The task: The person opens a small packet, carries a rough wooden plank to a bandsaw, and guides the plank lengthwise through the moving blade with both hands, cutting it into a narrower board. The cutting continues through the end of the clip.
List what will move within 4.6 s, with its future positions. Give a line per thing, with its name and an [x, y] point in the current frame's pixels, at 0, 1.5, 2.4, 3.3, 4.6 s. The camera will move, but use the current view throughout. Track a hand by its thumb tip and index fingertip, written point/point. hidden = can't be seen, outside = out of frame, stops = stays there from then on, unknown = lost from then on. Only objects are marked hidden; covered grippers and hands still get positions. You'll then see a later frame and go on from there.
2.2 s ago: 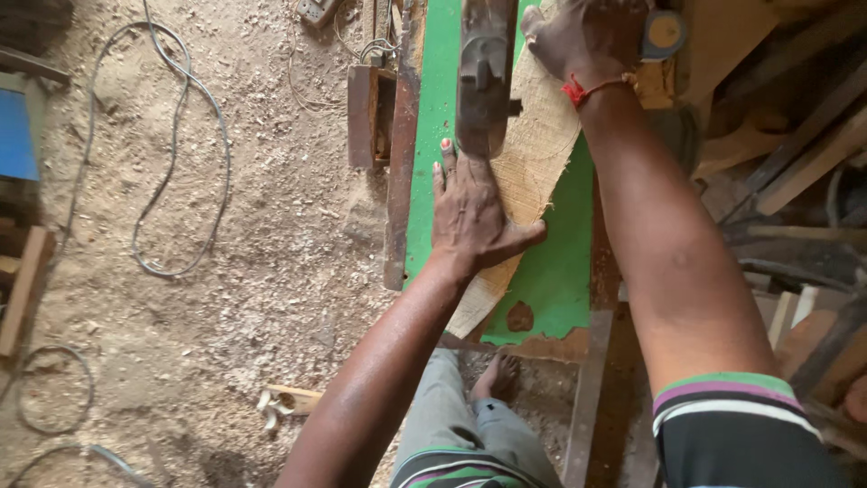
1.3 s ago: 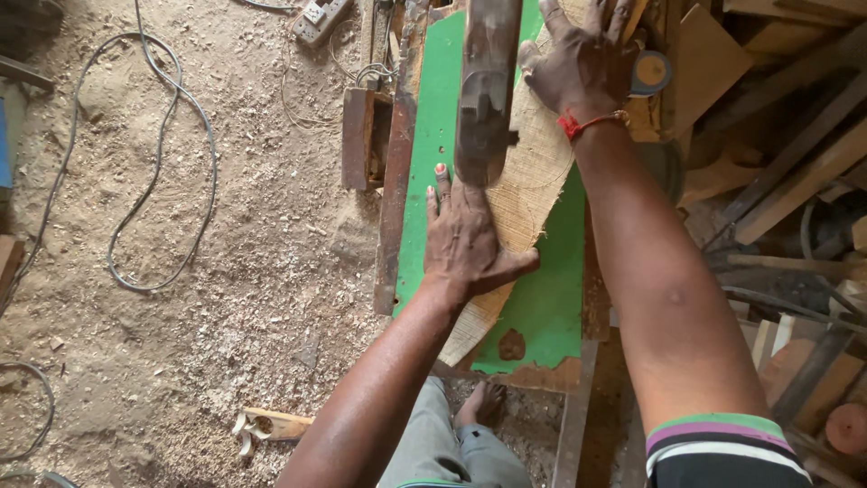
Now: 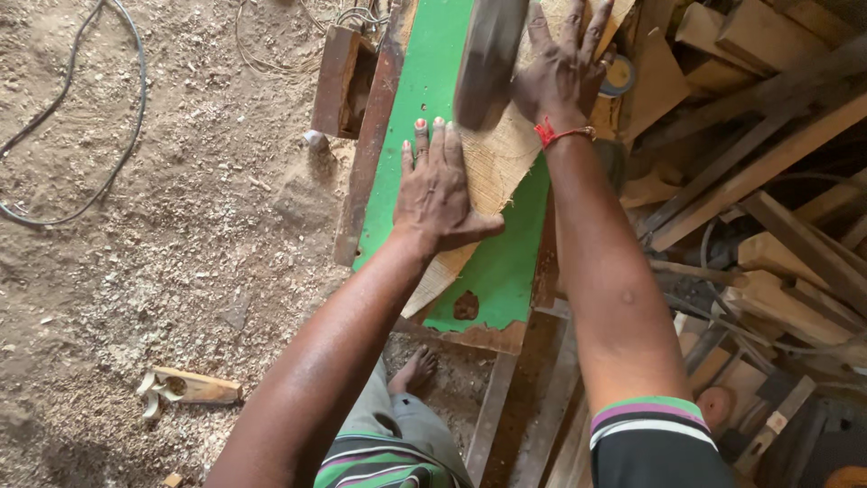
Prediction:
left hand: [503, 226]/[443, 122] [501, 223]/[443, 120] [499, 227]/[441, 119] [494, 229]/[438, 119] [484, 229]/[437, 116]
right hand: [528, 45]/outside [521, 61]/outside [503, 48]/[521, 14] [520, 44]/[527, 15] [491, 66]/[511, 40]

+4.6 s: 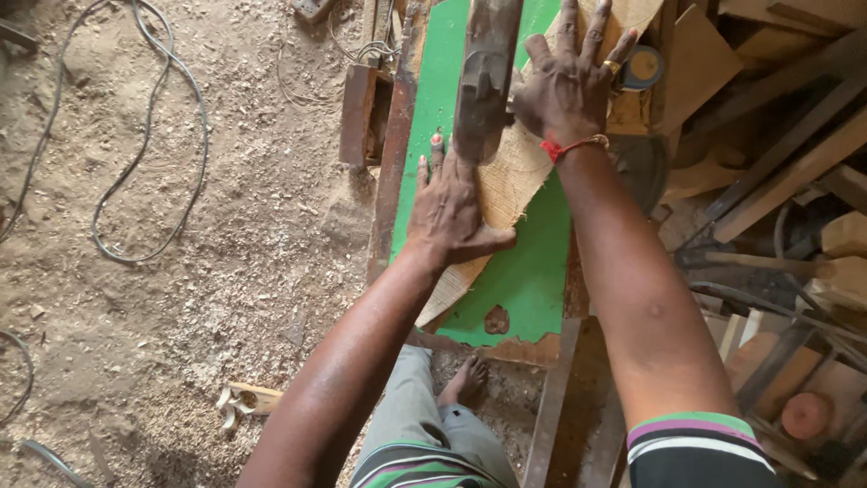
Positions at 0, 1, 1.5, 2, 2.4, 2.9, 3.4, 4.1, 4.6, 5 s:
left hand: [518, 237]/[460, 130] [509, 238]/[459, 130] [504, 240]/[455, 132] [500, 236]/[453, 134] stops
right hand: [511, 74]/[530, 45] [520, 51]/[526, 46] [518, 58]/[526, 42] [515, 61]/[525, 35] [508, 70]/[527, 30] [507, 66]/[526, 28] [509, 64]/[530, 24] stops

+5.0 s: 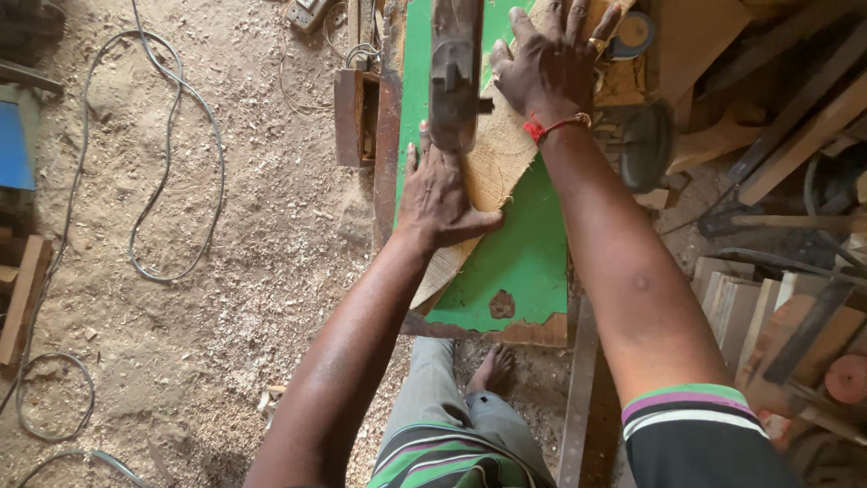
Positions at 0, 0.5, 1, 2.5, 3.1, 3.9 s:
rough wooden plank: [516, 123] [516, 124] [518, 124] [520, 124] [546, 121] [547, 123]
left hand: [502, 221]/[443, 123] [504, 219]/[437, 120] [501, 216]/[443, 120] [506, 215]/[447, 111] [525, 219]/[463, 114] [523, 222]/[466, 116]
right hand: [496, 45]/[516, 1] [498, 43]/outside [499, 44]/outside [507, 39]/[518, 2] [528, 34]/outside [538, 24]/[546, 1]

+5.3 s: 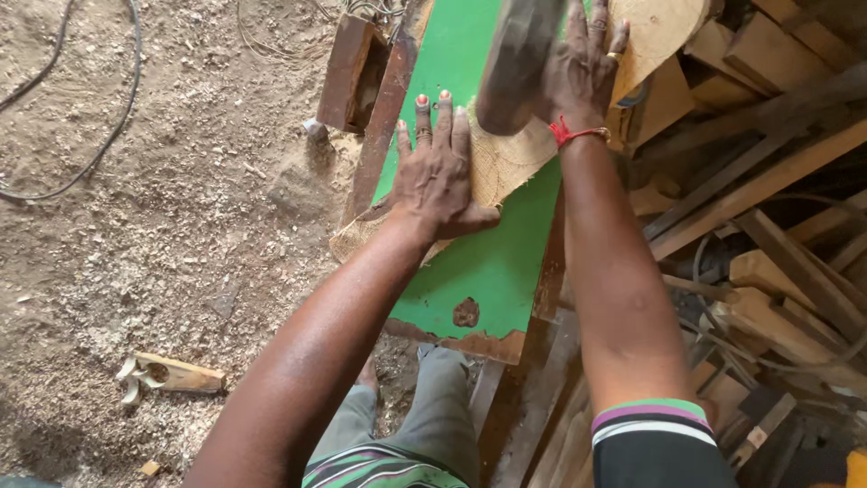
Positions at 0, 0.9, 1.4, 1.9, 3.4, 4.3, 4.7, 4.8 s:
left hand: [499, 223]/[454, 103] [489, 223]/[445, 104] [482, 221]/[446, 98] stops
right hand: [563, 29]/outside [537, 38]/[547, 13] [522, 48]/[538, 27] [532, 46]/[550, 26] [517, 50]/[544, 25] [542, 44]/[556, 29] [547, 45]/[554, 32] [551, 44]/[554, 34]

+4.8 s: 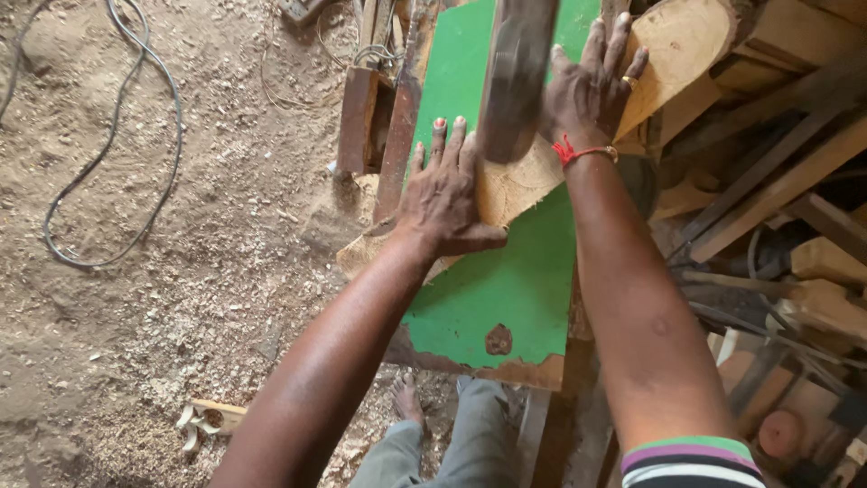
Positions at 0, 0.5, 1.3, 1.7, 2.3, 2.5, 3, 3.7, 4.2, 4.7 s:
left hand: [505, 246]/[466, 129] [501, 244]/[463, 133] [498, 240]/[456, 121] [493, 240]/[454, 121] stops
right hand: [556, 58]/[558, 48] [545, 68]/[555, 54] [531, 41]/[543, 12] [533, 33]/[545, 15] [533, 42]/[551, 22] [534, 37]/[552, 13] [535, 34]/[548, 15] [542, 36]/[569, 14] [541, 48]/[560, 29] [539, 48]/[557, 35]

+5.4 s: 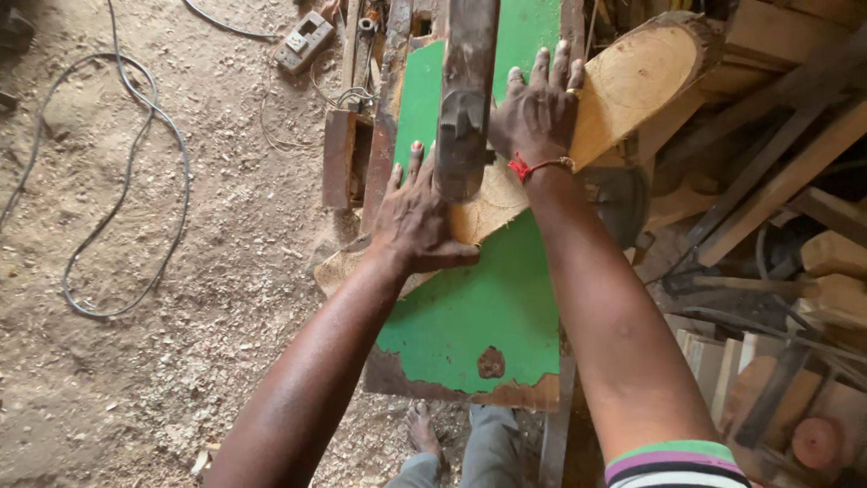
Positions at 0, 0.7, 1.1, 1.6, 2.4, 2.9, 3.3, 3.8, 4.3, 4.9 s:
right hand: [499, 86]/[519, 69] [486, 86]/[516, 68] [483, 90]/[516, 68] [481, 92]/[514, 69] [480, 92]/[515, 67] [482, 89]/[516, 67] [484, 87]/[518, 65] [521, 62]/[541, 48] [535, 69]/[540, 67] [544, 68]/[546, 64]

